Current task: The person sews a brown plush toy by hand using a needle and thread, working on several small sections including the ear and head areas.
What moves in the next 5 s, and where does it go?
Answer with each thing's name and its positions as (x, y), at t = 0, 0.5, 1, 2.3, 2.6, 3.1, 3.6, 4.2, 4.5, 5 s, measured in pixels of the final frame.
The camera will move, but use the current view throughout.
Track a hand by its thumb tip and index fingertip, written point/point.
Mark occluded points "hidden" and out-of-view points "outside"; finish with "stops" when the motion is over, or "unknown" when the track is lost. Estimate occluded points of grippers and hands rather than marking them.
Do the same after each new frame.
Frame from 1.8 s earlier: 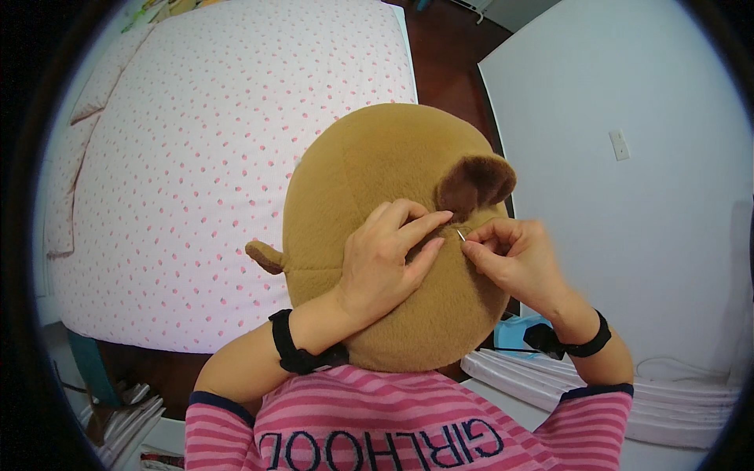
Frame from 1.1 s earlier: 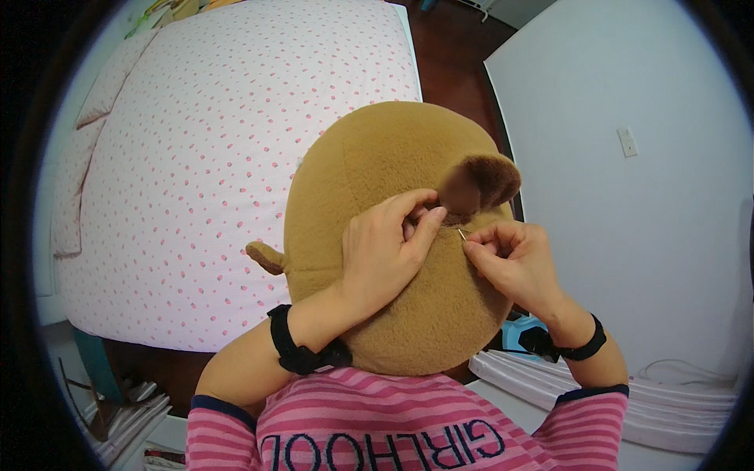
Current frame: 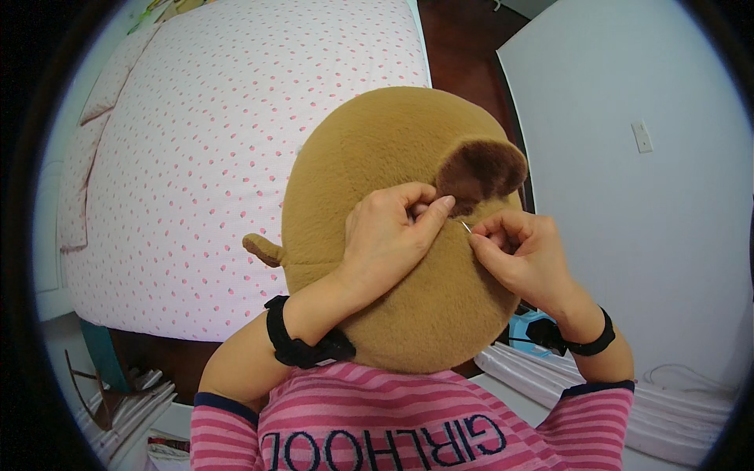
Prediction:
sewing needle with thread: (467, 227) (467, 226) (465, 222) (449, 237) (454, 241) (451, 232) (449, 221) (474, 211) (475, 213) (480, 211)
left hand: (444, 202)/(432, 211) (444, 201)/(431, 211) (442, 200)/(433, 213) (442, 258)/(459, 236) (443, 265)/(461, 239) (448, 255)/(454, 234) (444, 227)/(447, 211) (467, 220)/(465, 217) (469, 220)/(465, 219) (474, 219)/(472, 221)
right hand: (477, 240)/(478, 237) (475, 237)/(477, 232) (476, 229)/(478, 223) (475, 246)/(476, 238) (475, 246)/(474, 234) (486, 250)/(493, 237) (484, 233)/(513, 233) (520, 235)/(517, 226) (508, 255)/(508, 243) (516, 264)/(511, 267)

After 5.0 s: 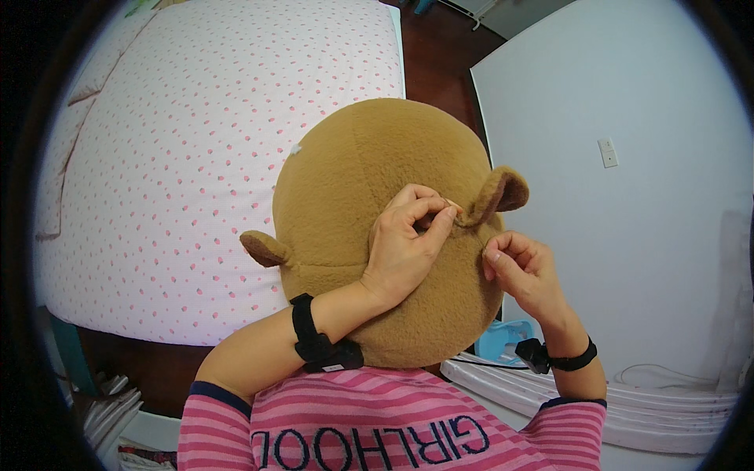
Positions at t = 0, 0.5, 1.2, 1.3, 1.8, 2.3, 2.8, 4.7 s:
sewing needle with thread: (454, 205) (448, 206) (463, 174) (493, 115) (660, 8) (459, 180) (468, 207) (465, 209)
left hand: (447, 212)/(446, 215) (445, 215)/(447, 212) (446, 229)/(441, 208) (449, 234)/(447, 211) (445, 236)/(450, 218) (444, 235)/(457, 221) (446, 243)/(449, 224) unknown
right hand: (488, 254)/(483, 257) (496, 255)/(502, 243) (476, 140)/(469, 150) (522, 72)/(502, 79) (652, 18)/(656, 7) (471, 181)/(465, 170) (499, 205)/(486, 194) (495, 217)/(481, 203)

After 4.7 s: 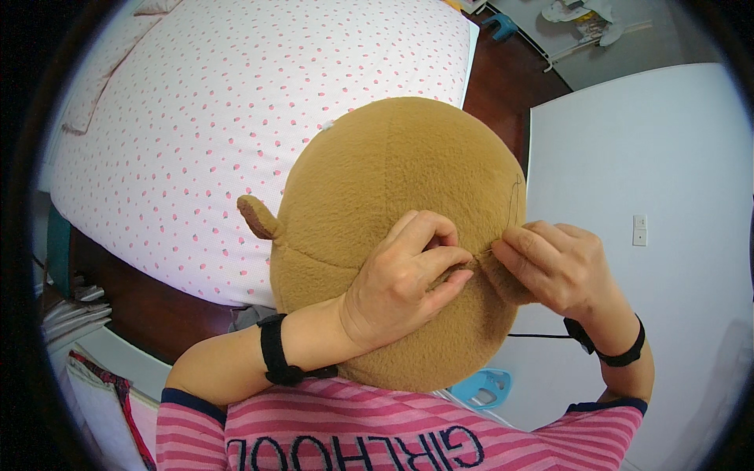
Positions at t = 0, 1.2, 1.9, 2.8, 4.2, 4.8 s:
sewing needle with thread: (490, 248) (478, 247) (473, 245) (467, 245) (485, 259) (485, 262)
right hand: (519, 267)/(509, 247) (490, 242)/(486, 239) (478, 252)/(476, 246) (480, 243)/(478, 237) (517, 235)/(516, 242) (507, 233)/(506, 240)

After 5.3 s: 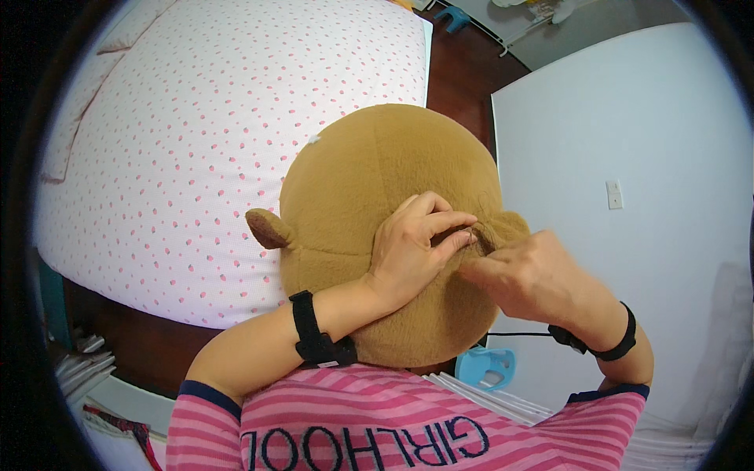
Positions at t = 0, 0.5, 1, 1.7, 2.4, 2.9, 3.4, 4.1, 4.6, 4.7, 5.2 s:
left hand: (464, 237)/(466, 218) (465, 240)/(468, 225) (462, 241)/(465, 227) (471, 237)/(468, 227) (472, 239)/(469, 230) (470, 235)/(464, 229) (385, 237)/(378, 218) (467, 247)/(473, 234) (465, 242)/(469, 229) (465, 240)/(467, 228) (459, 236)/(462, 225)
right hand: (485, 282)/(487, 275) (518, 234)/(509, 236) (585, 126)/(568, 132) (487, 212)/(415, 195) (555, 324)/(502, 354) (388, 210)/(333, 216) (363, 200)/(322, 177) (358, 282)/(338, 203) (546, 76)/(517, 76) (539, 82)/(521, 91) (494, 162)/(481, 154)

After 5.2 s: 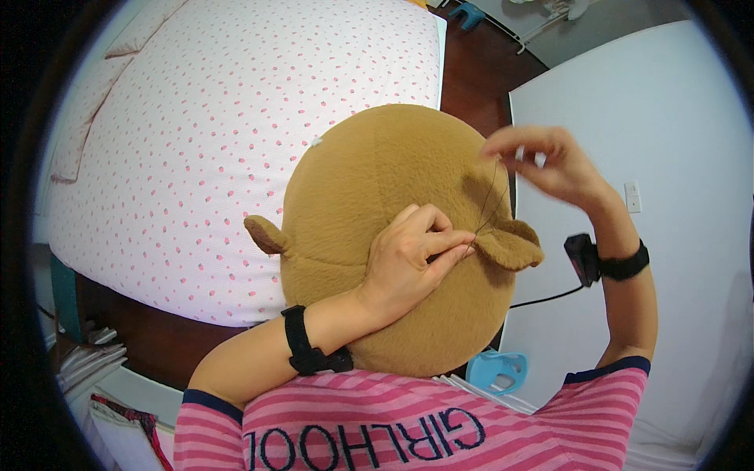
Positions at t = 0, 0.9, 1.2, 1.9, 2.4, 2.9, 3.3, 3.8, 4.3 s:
sewing needle with thread: (470, 245) (474, 236) (474, 237) (482, 235) (477, 235) (460, 244) (399, 242) (118, 257) (83, 233)
left hand: (461, 249)/(464, 237) (466, 247)/(466, 235) (473, 245)/(470, 238) (468, 247)/(468, 239) (462, 248)/(472, 239) (450, 250)/(461, 246) (421, 263)/(409, 245) (101, 252)/(108, 239) (74, 224)/(78, 214)
right hand: (501, 169)/(487, 160) (484, 208)/(487, 201) (477, 227)/(484, 223) (497, 218)/(500, 214) (515, 232)/(516, 204) (474, 248)/(471, 238) stops

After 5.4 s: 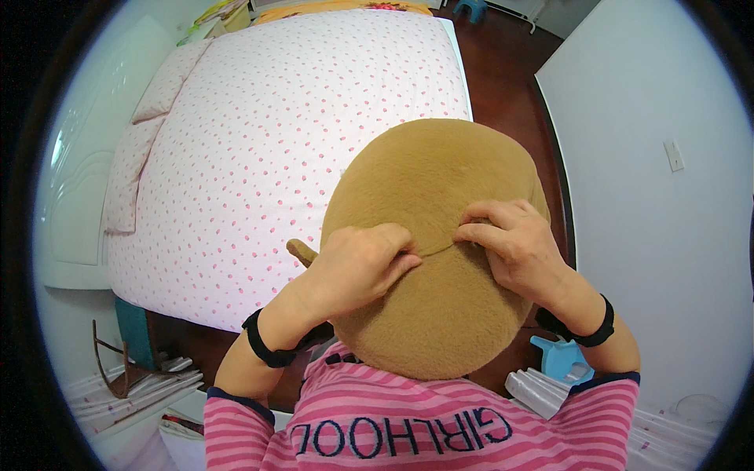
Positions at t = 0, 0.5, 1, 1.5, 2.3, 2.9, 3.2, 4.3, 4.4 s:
brown plush toy: (432, 245) (415, 254) (419, 251) (409, 248) (416, 238) (420, 236) (424, 237) (408, 236) (407, 235)
sewing needle with thread: (419, 256) (405, 257) (354, 243) (408, 244) (419, 249) (414, 253) (419, 254) (406, 220) (406, 220)
left hand: (413, 257)/(405, 249) (397, 238)/(406, 254) (326, 222)/(323, 208) (400, 261)/(401, 238) (417, 240)/(416, 255) (407, 237)/(409, 250) (411, 241)/(412, 253) (399, 218)/(418, 191) (402, 227)/(418, 199)
right hand: (482, 237)/(465, 228) (430, 273)/(435, 262) (439, 264)/(439, 258) (428, 255)/(428, 248) (433, 258)/(434, 251) (436, 257)/(437, 250) (438, 257)/(441, 249) (424, 242)/(411, 242) (426, 241)/(414, 243)

